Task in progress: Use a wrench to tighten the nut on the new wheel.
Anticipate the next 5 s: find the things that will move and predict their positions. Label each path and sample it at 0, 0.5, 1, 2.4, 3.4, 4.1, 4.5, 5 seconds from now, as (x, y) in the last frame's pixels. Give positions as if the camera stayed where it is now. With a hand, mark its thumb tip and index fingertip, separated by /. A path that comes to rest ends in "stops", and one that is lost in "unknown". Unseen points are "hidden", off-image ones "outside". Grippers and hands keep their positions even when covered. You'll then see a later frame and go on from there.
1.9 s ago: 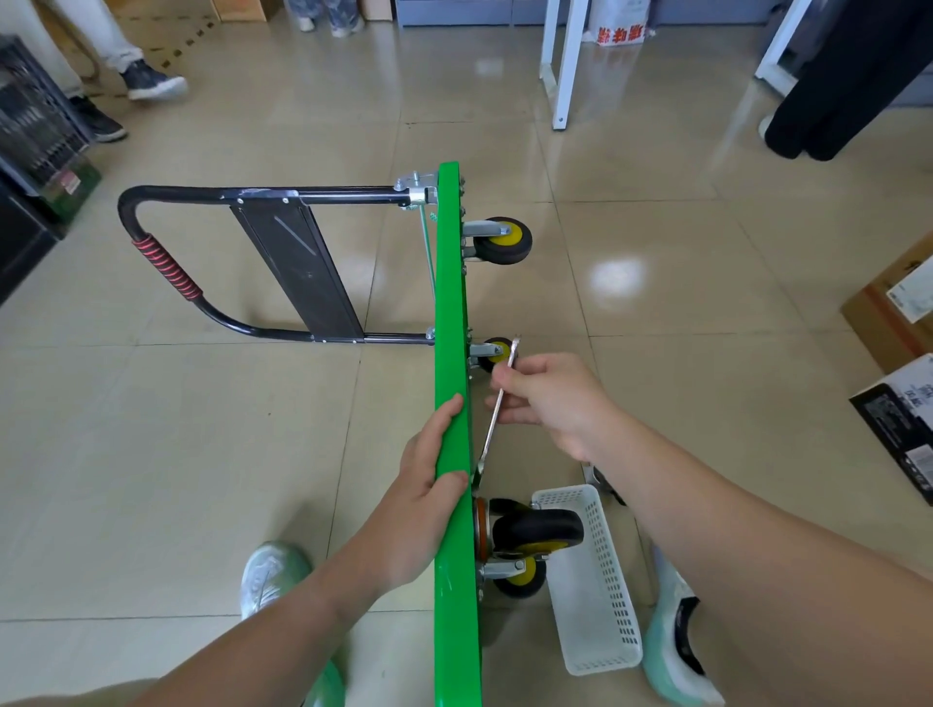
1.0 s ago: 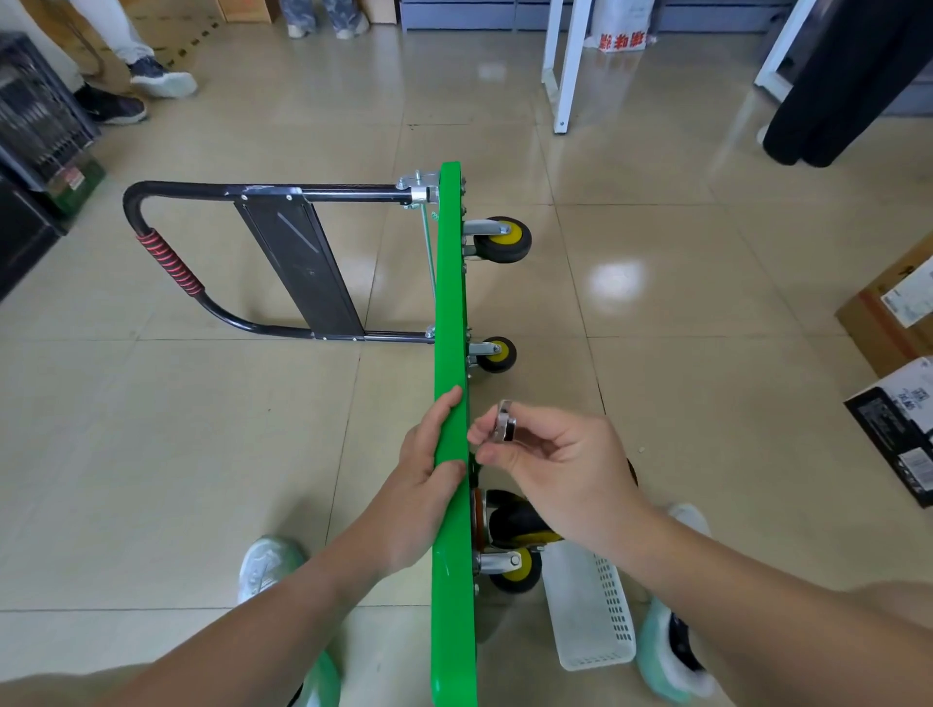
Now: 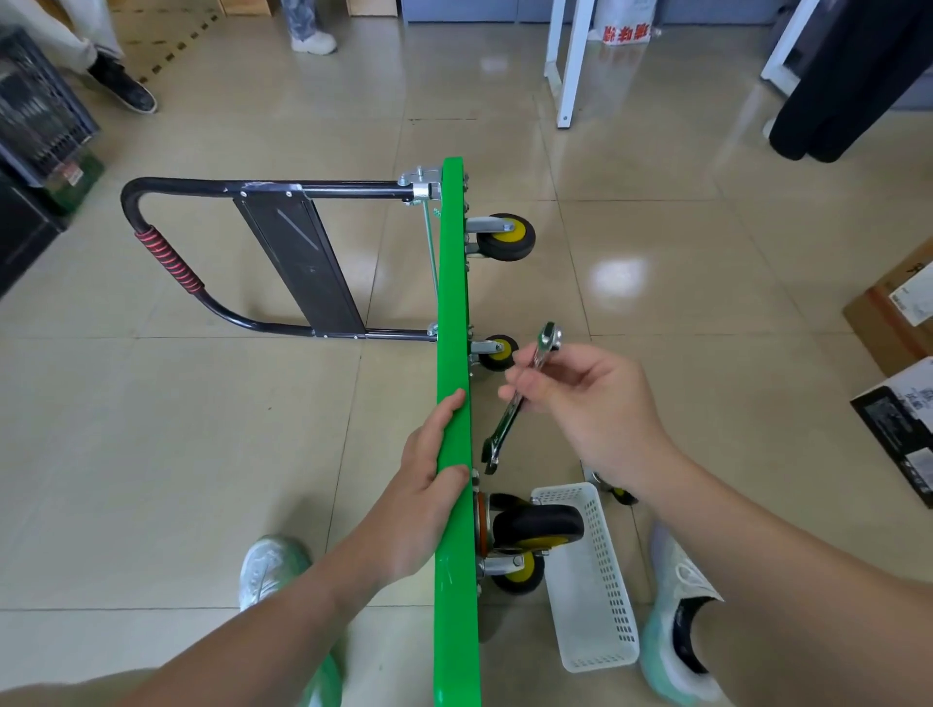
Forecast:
silver combination wrench: (520, 398) (502, 442) (505, 511) (513, 440) (486, 413) (518, 359) (505, 427) (502, 433)
right hand: (515, 381)/(515, 361) (481, 464)/(480, 438) (493, 493)/(484, 492) (499, 450)/(502, 421) (472, 415)/(477, 389) (520, 339)/(523, 328) (490, 443)/(498, 407) (480, 458)/(487, 419)

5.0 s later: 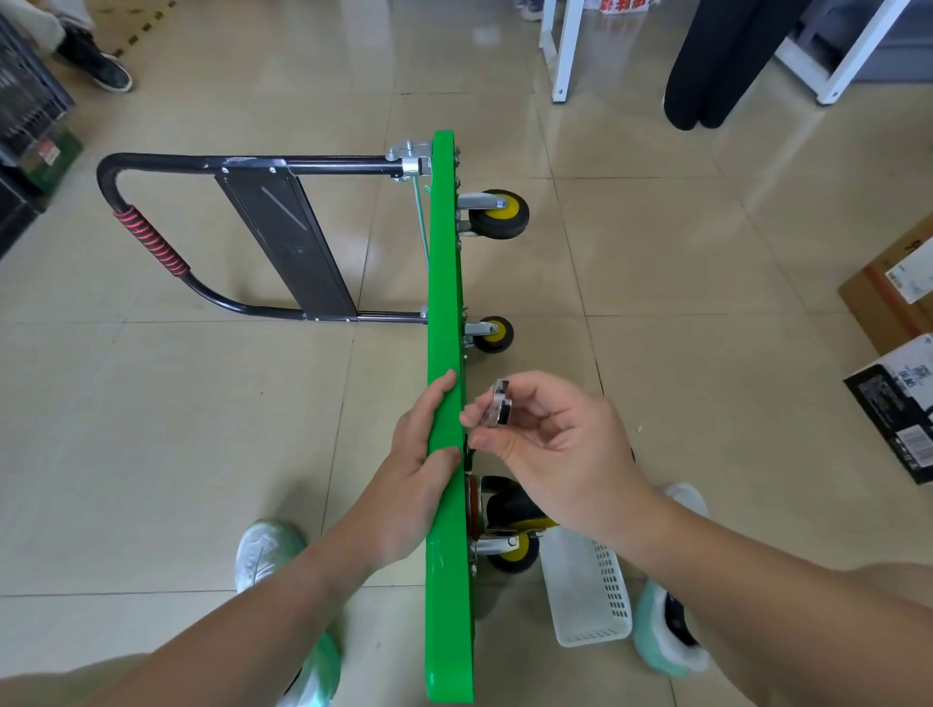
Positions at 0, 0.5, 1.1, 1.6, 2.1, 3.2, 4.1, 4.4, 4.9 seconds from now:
silver combination wrench: (494, 414) (478, 394) (511, 350) (498, 411) (503, 409) (480, 384) (502, 421) (501, 427) (482, 393)
right hand: (472, 440)/(478, 400) (459, 412)/(466, 378) (511, 327)/(519, 320) (482, 430)/(491, 391) (482, 426)/(490, 392) (467, 383)/(472, 355) (489, 438)/(493, 404) (487, 438)/(489, 408) (468, 403)/(472, 377)

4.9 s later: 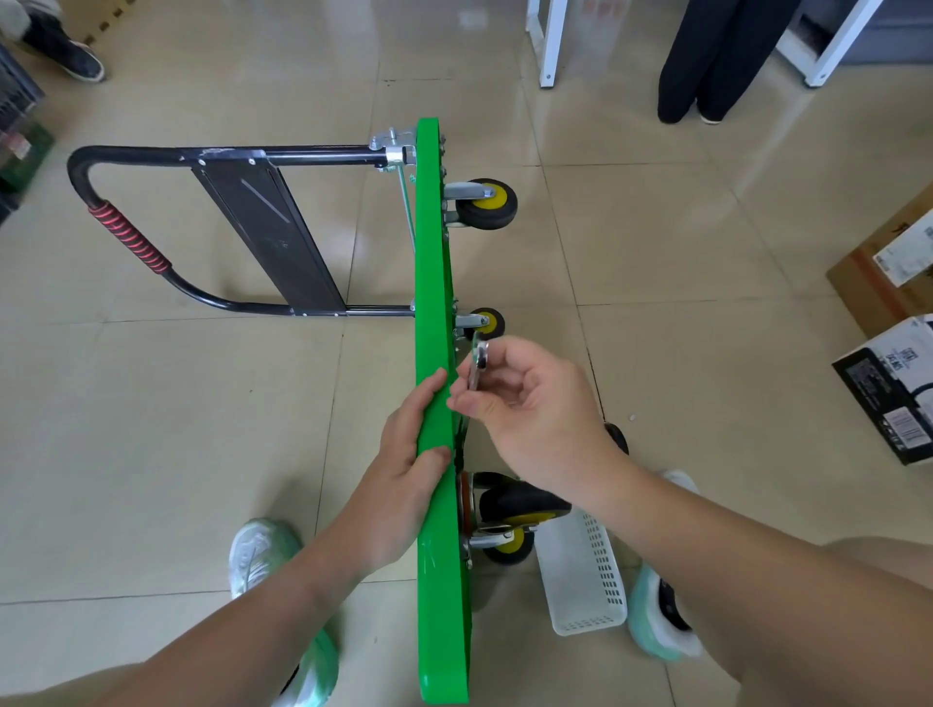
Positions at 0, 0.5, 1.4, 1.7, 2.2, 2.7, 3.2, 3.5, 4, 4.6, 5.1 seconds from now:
silver combination wrench: (471, 391) (468, 381) (477, 422) (465, 420) (459, 387) (466, 383) (469, 378) (469, 375) (469, 376) (487, 394) (468, 390)
right hand: (457, 400)/(460, 374) (458, 353)/(462, 344) (457, 438)/(458, 404) (445, 430)/(447, 400) (443, 356)/(446, 356) (452, 362)/(457, 354) (452, 341)/(458, 343) (453, 346)/(460, 346) (454, 344)/(457, 342) (479, 384)/(482, 370) (456, 390)/(459, 375)

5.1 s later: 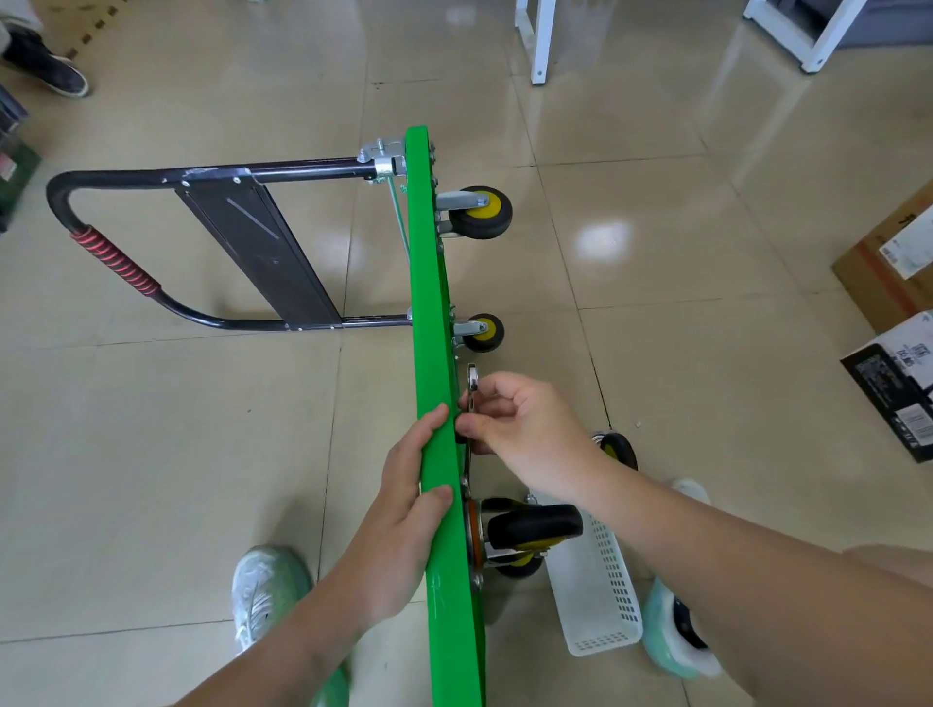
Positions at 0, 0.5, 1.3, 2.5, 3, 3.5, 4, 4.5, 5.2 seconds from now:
silver combination wrench: (469, 423) (477, 420) (486, 420) (469, 425) (479, 427) (496, 403) (472, 433) (480, 421) (486, 425)
left hand: (443, 492)/(449, 410) (463, 488)/(452, 408) (462, 486)/(450, 405) (459, 489)/(448, 404) (461, 490)/(448, 406) stops
right hand: (457, 423)/(459, 408) (468, 404)/(471, 400) (477, 417)/(478, 392) (456, 431)/(459, 406) (470, 406)/(475, 409) (493, 381)/(495, 373) (462, 445)/(458, 415) (473, 402)/(474, 397) (477, 420)/(475, 394)

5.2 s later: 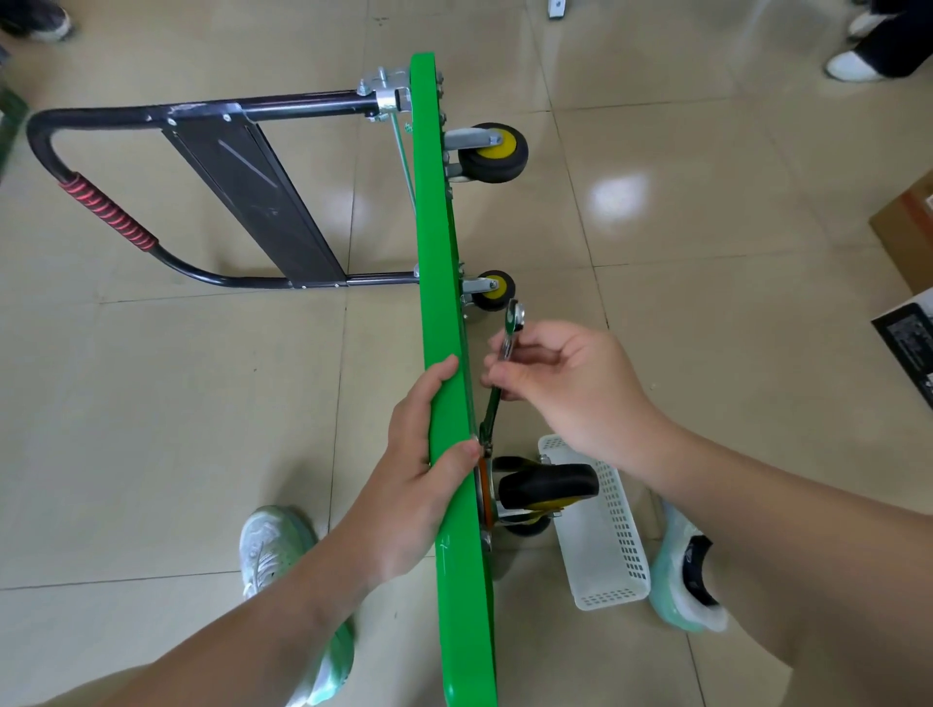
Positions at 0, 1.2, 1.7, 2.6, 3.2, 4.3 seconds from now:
silver combination wrench: (500, 379) (500, 345) (485, 385) (482, 378) (495, 375) (483, 370)
right hand: (490, 373)/(488, 345) (499, 323)/(499, 315) (476, 404)/(469, 375) (472, 350)/(472, 353) (483, 390)/(484, 358) (478, 348)/(478, 350)

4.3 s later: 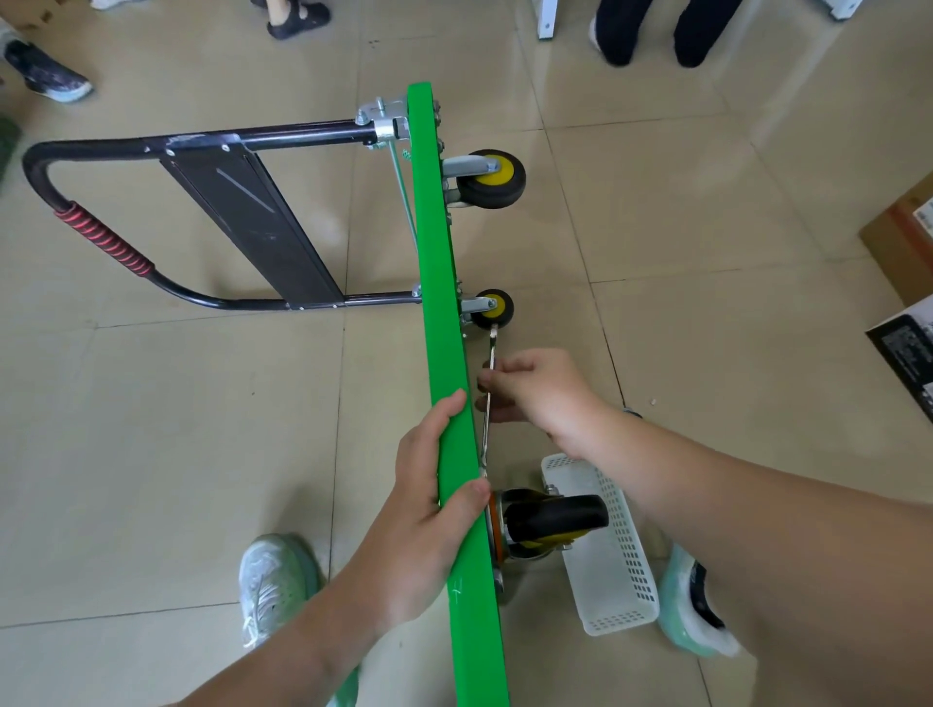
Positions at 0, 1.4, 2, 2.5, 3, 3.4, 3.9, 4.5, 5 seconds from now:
silver combination wrench: (488, 399) (482, 404) (502, 393) (503, 406) (488, 411) (495, 416) (486, 399) (497, 425) (491, 408)
right hand: (482, 378)/(483, 379) (472, 389)/(473, 383) (497, 377)/(498, 369) (495, 404)/(493, 378) (480, 425)/(471, 393) (485, 431)/(479, 403) (478, 381)/(477, 381) (490, 444)/(485, 415) (480, 419)/(478, 391)

